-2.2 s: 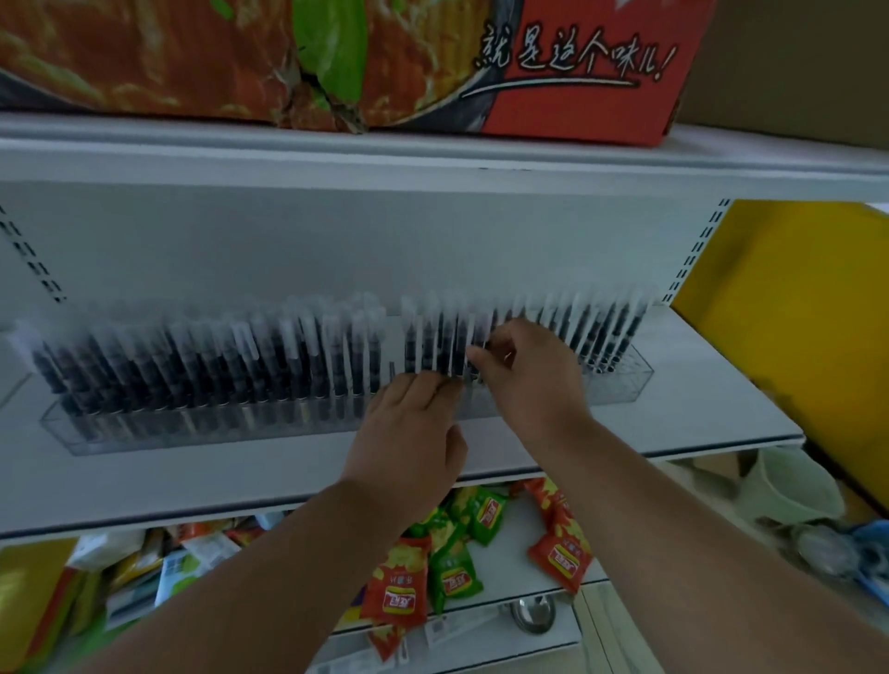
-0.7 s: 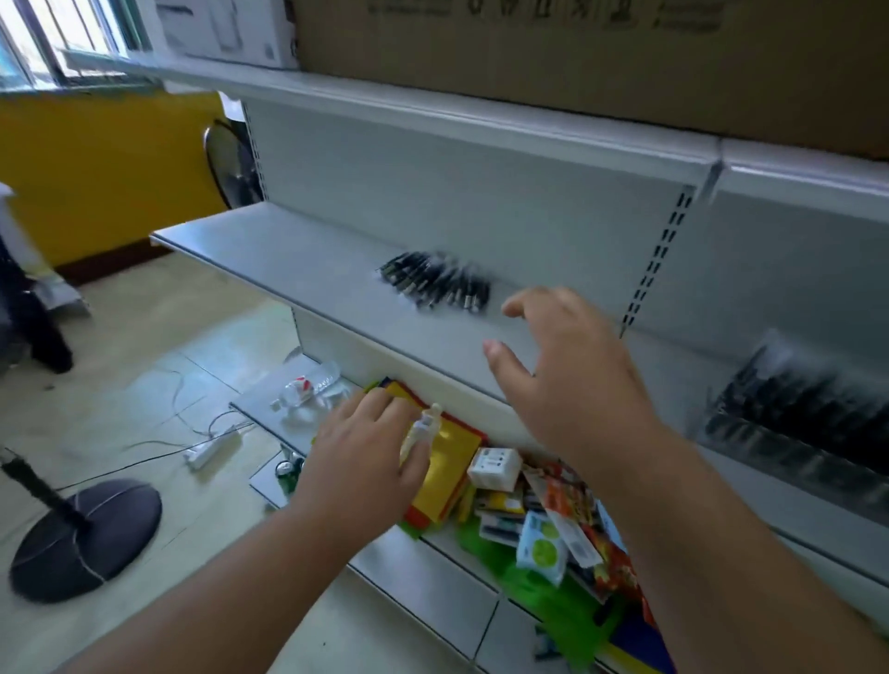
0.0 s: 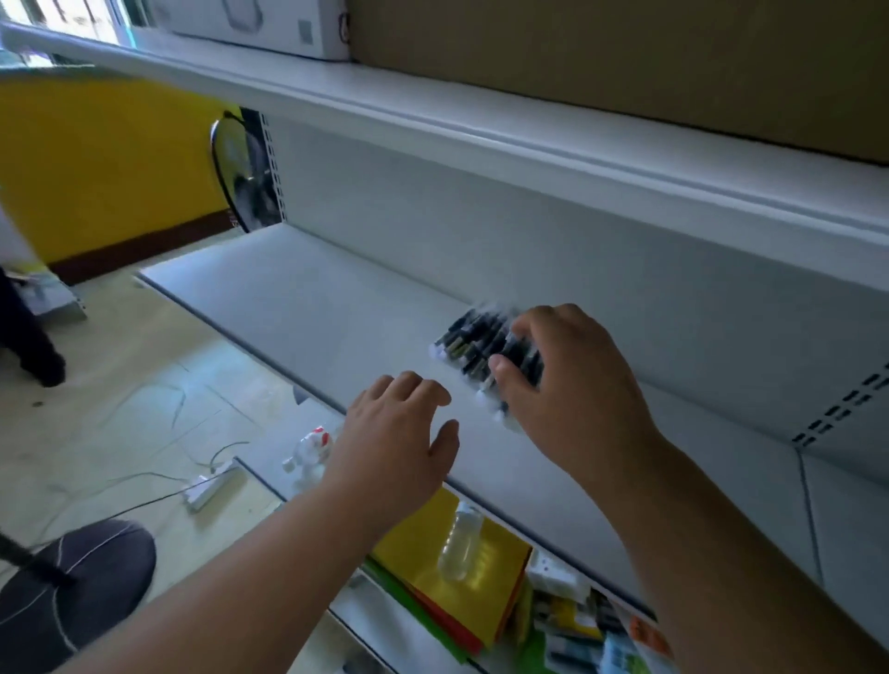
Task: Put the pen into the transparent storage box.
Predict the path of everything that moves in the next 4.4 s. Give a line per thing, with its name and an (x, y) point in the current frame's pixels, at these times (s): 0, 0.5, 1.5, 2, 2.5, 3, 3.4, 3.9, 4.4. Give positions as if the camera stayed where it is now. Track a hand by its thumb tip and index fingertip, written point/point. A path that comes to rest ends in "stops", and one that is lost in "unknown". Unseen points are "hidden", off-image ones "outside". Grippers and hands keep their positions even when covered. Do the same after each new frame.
black pen with clear cap: hidden hidden hidden (500, 343) (500, 311) (721, 505) hidden hidden hidden
black pen with clear cap: hidden hidden (440, 290) (402, 289) (414, 296) (551, 415) outside hidden hidden
black pen with clear cap: hidden hidden (435, 284) (395, 282) (403, 289) (540, 401) outside outside hidden
left hand: (455, 416)/(448, 396) (444, 330)/(438, 319) (423, 321)/(407, 335) (377, 322)/(381, 330) (390, 326)/(375, 341) (526, 443)/(506, 461) outside outside unknown
right hand: (495, 356)/(513, 332) (467, 325)/(490, 314) (488, 342)/(507, 342) (488, 368)/(506, 364) (472, 359)/(485, 346) (679, 496)/(667, 514) unknown

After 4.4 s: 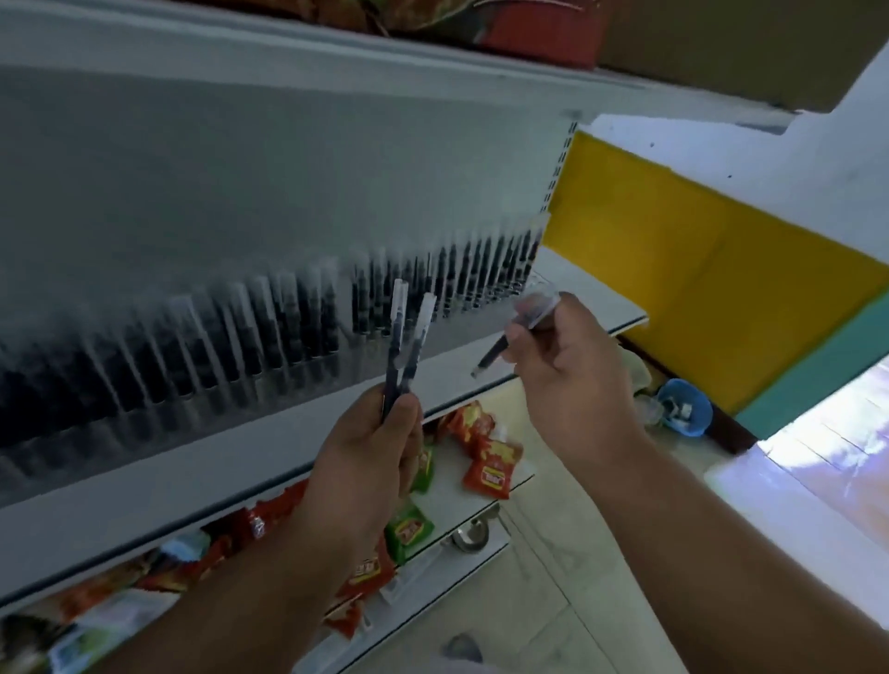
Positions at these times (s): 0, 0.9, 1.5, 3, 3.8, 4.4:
black pen with clear cap: (514, 335) (451, 258) (442, 287) hidden hidden hidden
black pen with clear cap: (414, 356) (406, 340) (419, 326) (455, 284) hidden hidden
black pen with clear cap: (394, 350) (387, 339) (401, 327) (398, 328) (501, 239) (472, 277)
left hand: (407, 395)/(406, 431) (406, 385)/(431, 409) (420, 372)/(439, 390) (410, 374)/(435, 388) (451, 332)/(446, 331) (432, 356)/(419, 326)
right hand: (514, 323)/(515, 324) (456, 231)/(458, 238) (433, 282)/(453, 290) (452, 262)/(464, 264) (514, 212)/(511, 215) (466, 262)/(470, 269)

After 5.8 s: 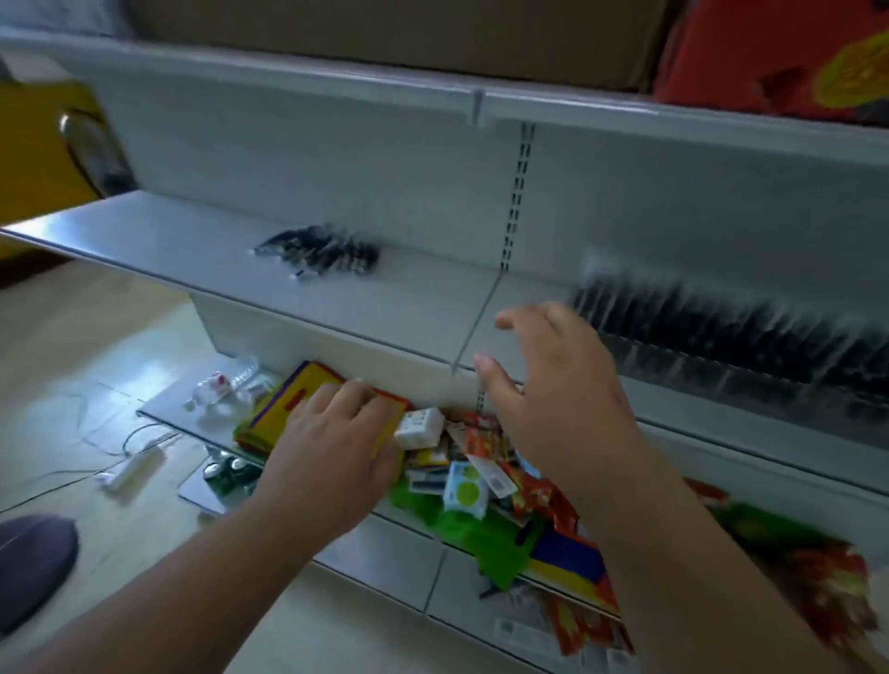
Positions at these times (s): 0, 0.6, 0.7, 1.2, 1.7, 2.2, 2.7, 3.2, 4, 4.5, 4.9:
black pen with clear cap: hidden hidden hidden hidden hidden hidden hidden (284, 244) (306, 201) (509, 330) outside
black pen with clear cap: hidden hidden hidden hidden hidden (266, 231) (272, 230) (233, 197) (265, 215) (440, 330) (677, 455)
black pen with clear cap: hidden hidden hidden hidden hidden (261, 228) (265, 226) (223, 201) (253, 217) (420, 324) (647, 441)
left hand: (387, 444)/(382, 422) (269, 318)/(278, 316) (255, 303)/(264, 299) (243, 247)/(248, 240) (262, 245)/(260, 238) (254, 243)/(256, 238) (251, 237)/(241, 234) (212, 223)/(208, 231) (244, 246)/(228, 247) (402, 360)/(378, 376) (617, 485)/(591, 508)
right hand: (479, 353)/(491, 320) (288, 245)/(306, 229) (272, 234)/(291, 221) (249, 207)/(268, 198) (255, 205)/(277, 200) (258, 212)/(277, 206) (256, 211)/(276, 205) (281, 243)/(294, 244) (288, 226)/(285, 227) (484, 339)/(473, 337) outside

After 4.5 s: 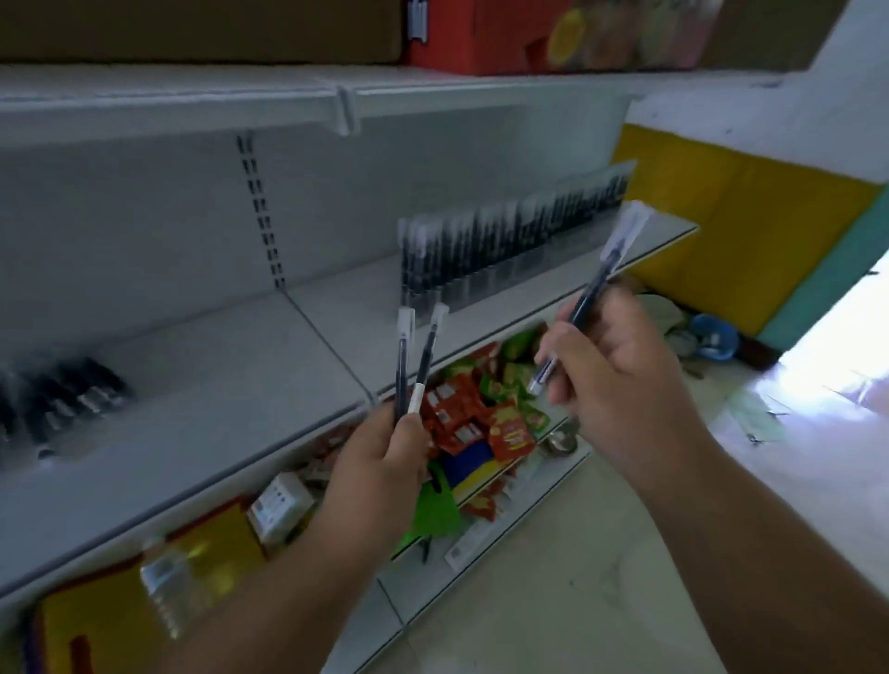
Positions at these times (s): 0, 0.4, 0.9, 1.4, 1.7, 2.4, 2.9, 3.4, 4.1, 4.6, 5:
black pen with clear cap: (588, 300) (772, 274) (727, 211) (624, 185) (618, 184) (623, 200) hidden hidden hidden hidden hidden
black pen with clear cap: (428, 359) (625, 315) (649, 225) (633, 197) (635, 197) (641, 195) (635, 165) (616, 184) hidden hidden hidden
black pen with clear cap: (401, 370) (607, 319) (635, 232) (625, 202) (628, 205) (634, 202) (608, 211) (609, 215) (619, 204) (647, 167) (636, 176)
left hand: (411, 415)/(416, 447) (621, 355)/(611, 383) (638, 257)/(642, 273) (645, 220)/(642, 240) (652, 222)/(647, 241) (652, 223)/(648, 240) (617, 232)/(625, 247) (616, 236)/(626, 250) (627, 222)/(631, 239) (622, 229)/(605, 226) (617, 240)/(595, 234)
right hand: (551, 323)/(553, 327) (740, 279)/(762, 261) (723, 206)/(726, 204) (627, 170)/(628, 177) (617, 170)/(621, 176) (623, 183)/(622, 204) (642, 150)/(642, 160) (616, 173)/(628, 183) (630, 180)/(634, 193) (650, 149)/(656, 158) (634, 159)/(644, 164)

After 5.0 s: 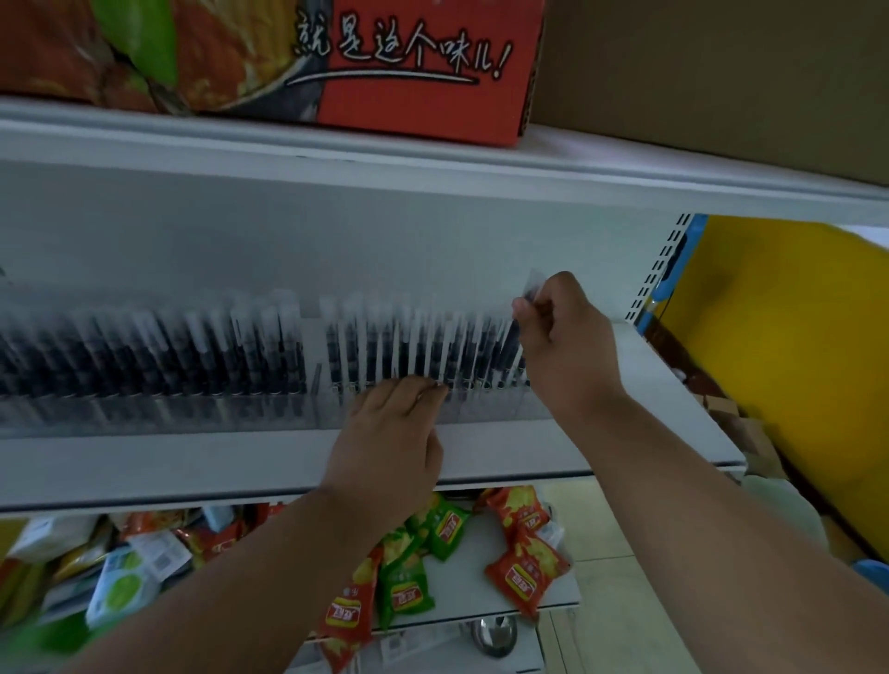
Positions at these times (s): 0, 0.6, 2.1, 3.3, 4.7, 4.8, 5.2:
black pen with clear cap: (515, 331) (509, 354) hidden hidden hidden hidden hidden
left hand: (428, 432)/(433, 399) (423, 435)/(430, 395) outside outside outside outside outside
right hand: (521, 300)/(538, 315) (503, 333)/(522, 347) outside outside outside outside outside

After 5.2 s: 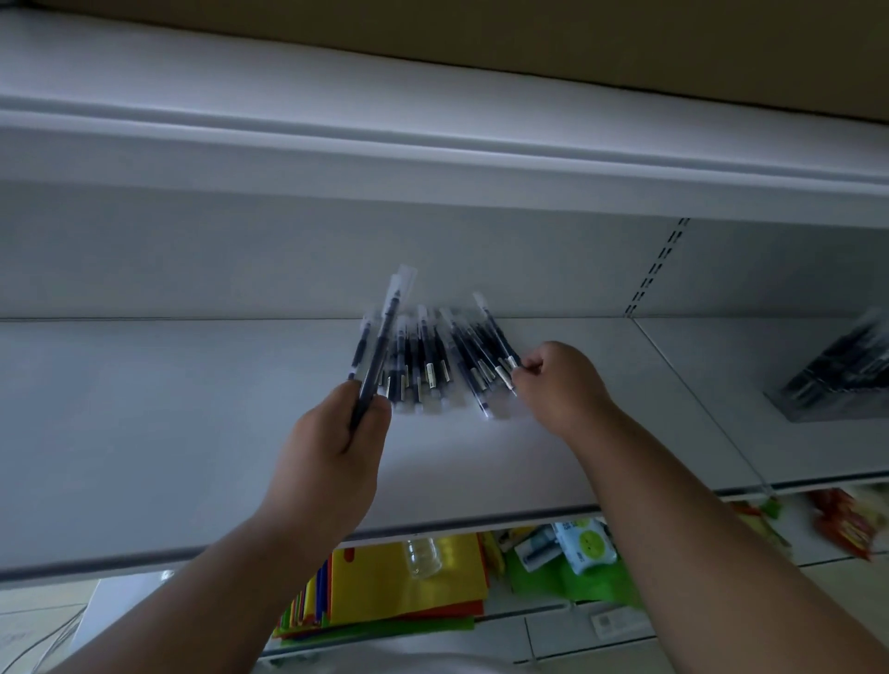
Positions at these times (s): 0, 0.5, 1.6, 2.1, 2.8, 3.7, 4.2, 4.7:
black pen with clear cap: (497, 335) (625, 371) outside outside outside hidden hidden hidden
black pen with clear cap: (385, 341) (507, 372) outside outside outside outside outside outside
black pen with clear cap: (376, 352) (499, 379) outside outside outside outside outside outside
left hand: (376, 397)/(363, 435) (496, 417)/(487, 456) outside outside outside outside outside outside
right hand: (521, 369)/(522, 374) (624, 429)/(617, 399) outside outside outside outside outside outside

